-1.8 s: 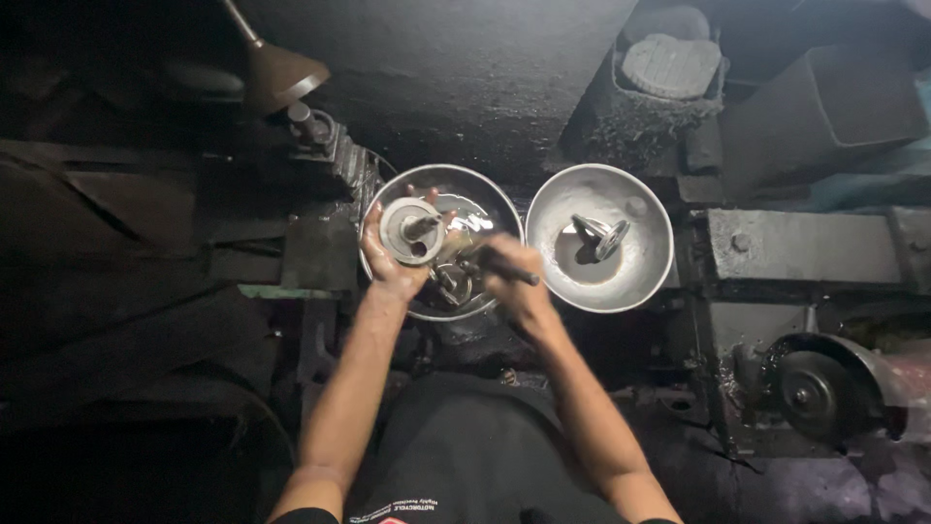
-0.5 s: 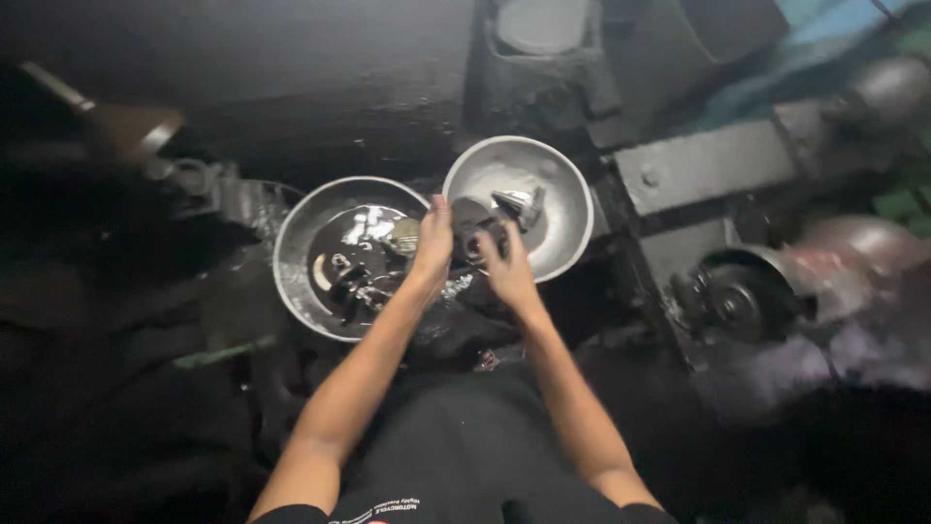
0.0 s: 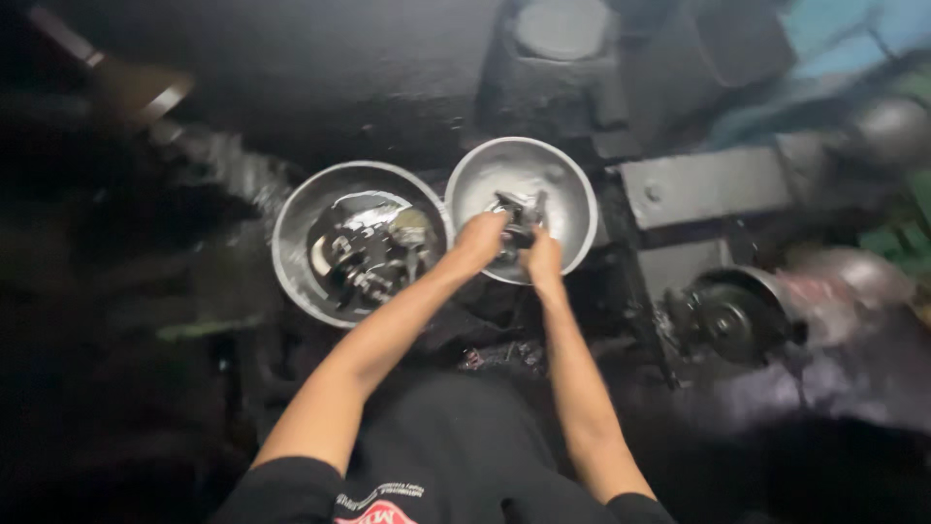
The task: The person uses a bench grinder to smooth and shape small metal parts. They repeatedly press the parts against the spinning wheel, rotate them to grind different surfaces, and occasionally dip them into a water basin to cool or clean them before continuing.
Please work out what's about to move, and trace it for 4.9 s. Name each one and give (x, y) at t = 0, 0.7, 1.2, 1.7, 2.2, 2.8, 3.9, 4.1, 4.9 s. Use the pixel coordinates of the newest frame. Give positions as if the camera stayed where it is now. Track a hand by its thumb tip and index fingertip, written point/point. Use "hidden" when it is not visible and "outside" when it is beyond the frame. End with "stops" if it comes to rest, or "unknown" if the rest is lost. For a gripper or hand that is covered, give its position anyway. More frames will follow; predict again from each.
cleaning brush with dark handle: (412, 243) (390, 231) (400, 221) (388, 256) stops
thin steel crank disc with shaft: hidden (299, 255) (257, 300) (358, 200) (363, 180) (256, 73) hidden hidden hidden
left hand: (504, 233)/(504, 226) (309, 246)/(297, 233) (276, 297)/(274, 285) (334, 213)/(327, 204) (358, 165)/(353, 164) (216, 80)/(225, 84) (478, 343)/(471, 340) (480, 363)/(473, 358) (495, 405)/(493, 397)
right hand: (524, 253)/(532, 226) (369, 221)/(389, 224) (394, 219)/(396, 220) (399, 213)/(385, 209) (411, 201)/(390, 200) (471, 248)/(466, 235) (447, 332)/(445, 329) (467, 334)/(459, 330) (448, 350)/(444, 346)

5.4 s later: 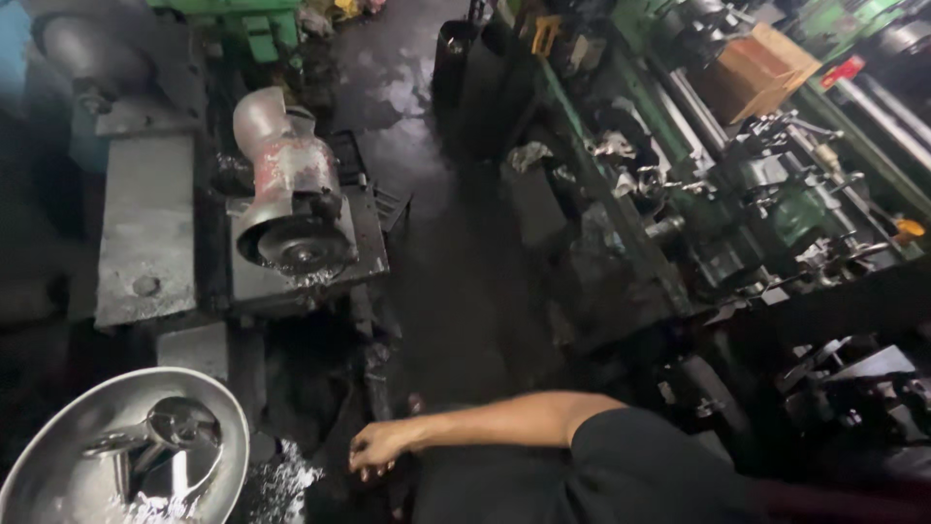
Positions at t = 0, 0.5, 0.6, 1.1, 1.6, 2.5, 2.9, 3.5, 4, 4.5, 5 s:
thin steel crank disc with shaft: hidden hidden (348, 484) (418, 273) (384, 250) (382, 267) (392, 275) (384, 276) (383, 271) stops
left hand: (356, 429)/(354, 417) (367, 392)/(360, 381) (383, 377)/(372, 366) (471, 256)/(440, 261) (391, 271)/(394, 271) (389, 283)/(389, 278) (397, 296)/(394, 291) (378, 289)/(385, 278) (379, 282)/(384, 273) (383, 276)/(390, 272) (389, 287)/(384, 275)
right hand: (354, 465)/(356, 468) (376, 473)/(376, 480) (401, 423)/(398, 430) (423, 269)/(413, 289) (397, 263)/(377, 244) (395, 274)/(385, 267) (406, 286)/(393, 288) (387, 282)/(376, 287) (395, 283)/(389, 287) (382, 267)/(376, 280) (390, 276)/(380, 281)

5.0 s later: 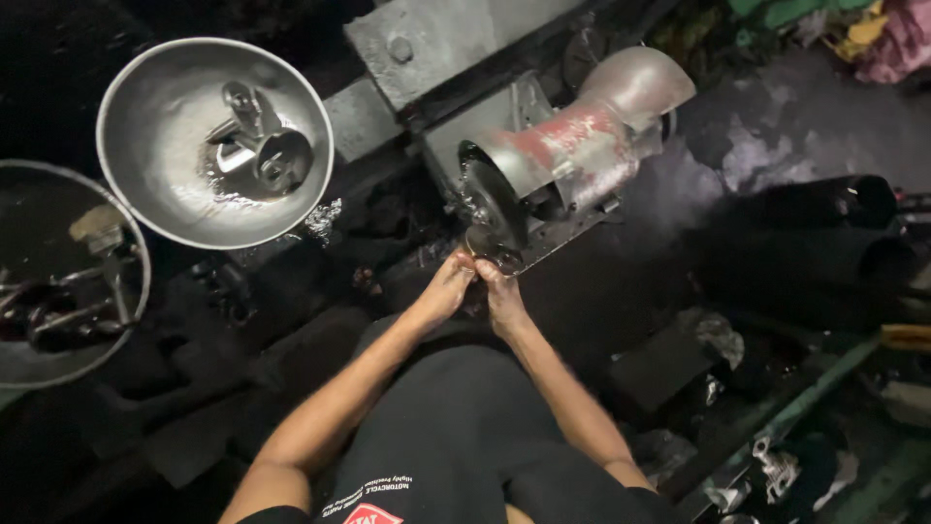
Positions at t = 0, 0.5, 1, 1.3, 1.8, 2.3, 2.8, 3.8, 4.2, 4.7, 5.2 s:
thin steel crank disc with shaft: (490, 250) (488, 260) (510, 270) (496, 281) (495, 260) (540, 287) (496, 267) (499, 255) (496, 257) (504, 287) (493, 248)
left hand: (473, 266)/(484, 255) (470, 271)/(480, 253) (490, 281)/(498, 279) (470, 291)/(485, 291) (476, 264)/(481, 276) (507, 288)/(519, 285) (464, 260)/(492, 268) (468, 249)/(486, 263) (473, 254)/(488, 262) (475, 290)/(497, 268) (472, 249)/(476, 267)
right hand: (483, 267)/(475, 256) (477, 280)/(467, 267) (493, 287)/(496, 271) (495, 308)/(485, 281) (492, 274)/(472, 263) (513, 314)/(517, 281) (487, 287)/(473, 273) (519, 270)/(480, 255) (520, 272)/(477, 256) (524, 301)/(501, 281) (511, 256)/(480, 253)

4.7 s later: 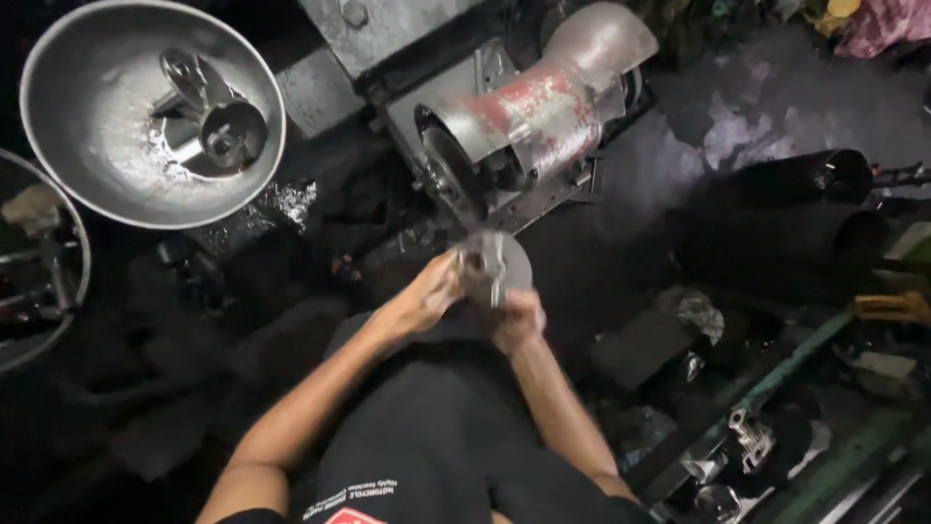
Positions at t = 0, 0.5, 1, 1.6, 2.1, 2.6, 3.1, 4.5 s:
thin steel crank disc with shaft: (493, 269) (483, 230) (493, 227) (509, 243) (501, 216) (513, 222) (512, 217) (509, 232)
left hand: (463, 271)/(486, 249) (461, 231)/(466, 250) (470, 241)/(475, 248) (481, 234)/(494, 238) (473, 212)/(486, 211) (485, 224)/(496, 227) (483, 225)/(490, 224) (483, 230)/(487, 216)
right hand: (514, 284)/(490, 264) (501, 239)/(470, 235) (490, 250)/(494, 216) (487, 272)/(499, 229) (495, 233)/(505, 202) (509, 232)/(514, 208) (507, 225)/(510, 206) (476, 250)/(499, 218)

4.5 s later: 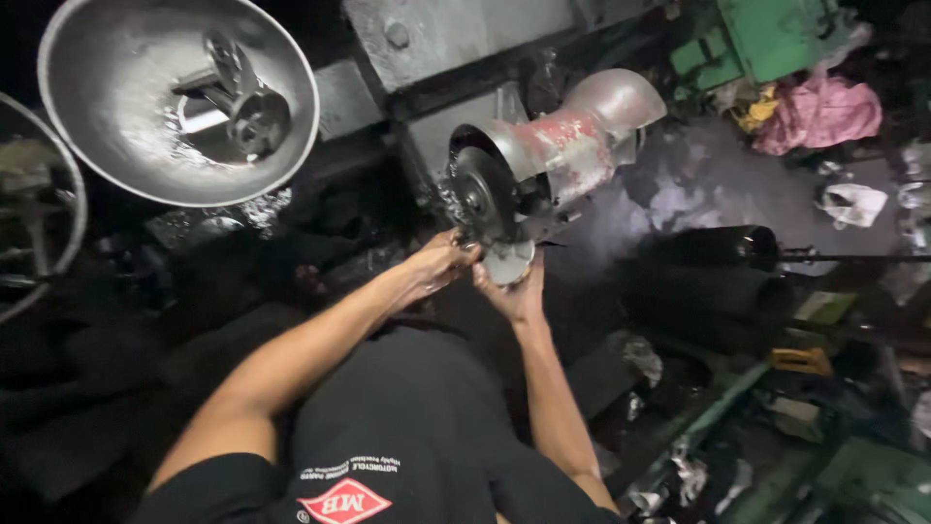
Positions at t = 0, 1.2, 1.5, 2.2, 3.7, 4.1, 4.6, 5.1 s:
thin steel crank disc with shaft: (505, 256) (511, 291) (501, 262) (498, 272) (468, 245) (487, 268) (483, 272) (484, 249)
left hand: (479, 252)/(483, 239) (475, 286)/(489, 261) (475, 269)/(477, 258) (484, 277)/(484, 268) (437, 237)/(463, 240) (461, 268)/(473, 262) (454, 269)/(479, 277) (465, 252)/(476, 258)
right hand: (475, 269)/(499, 241) (474, 299)/(495, 268) (475, 272)/(512, 242) (501, 272)/(479, 266) (462, 254)/(458, 243) (475, 284)/(470, 282) (463, 293)/(456, 293) (475, 261)/(469, 253)

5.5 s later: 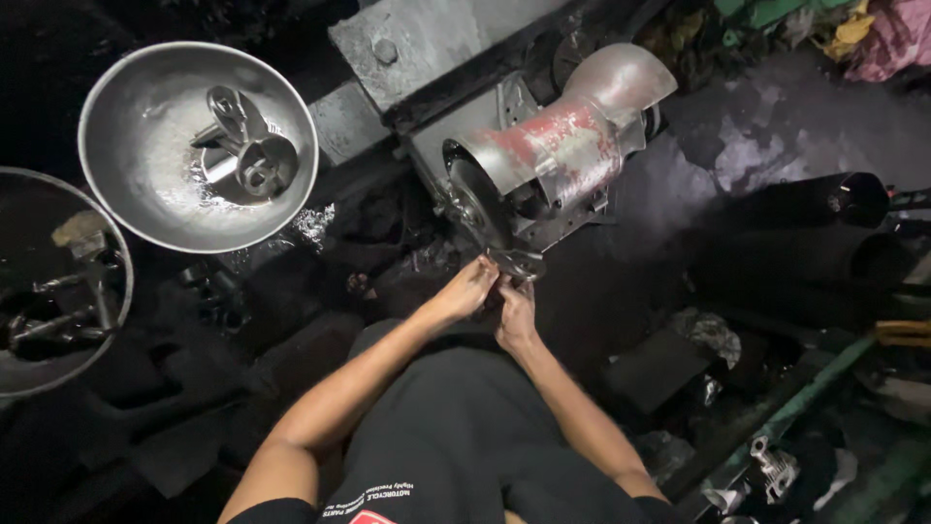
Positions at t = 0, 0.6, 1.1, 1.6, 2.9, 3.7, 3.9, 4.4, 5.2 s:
thin steel crank disc with shaft: (514, 261) (478, 250) (457, 276) (468, 264) (468, 269) (468, 264) (464, 258) (462, 256) (449, 280)
left hand: (497, 267)/(498, 277) (457, 272)/(465, 257) (442, 301)/(432, 252) (455, 275)/(446, 259) (465, 278)/(450, 276) (457, 285)/(453, 264) (453, 273)/(448, 267) (459, 264)/(452, 261) (435, 301)/(432, 276)
right hand: (499, 286)/(502, 271) (466, 275)/(465, 258) (465, 290)/(445, 284) (475, 265)/(479, 284) (485, 271)/(484, 292) (482, 270)/(478, 304) (479, 259)/(468, 288) (479, 258)/(470, 285) (464, 283)/(461, 312)

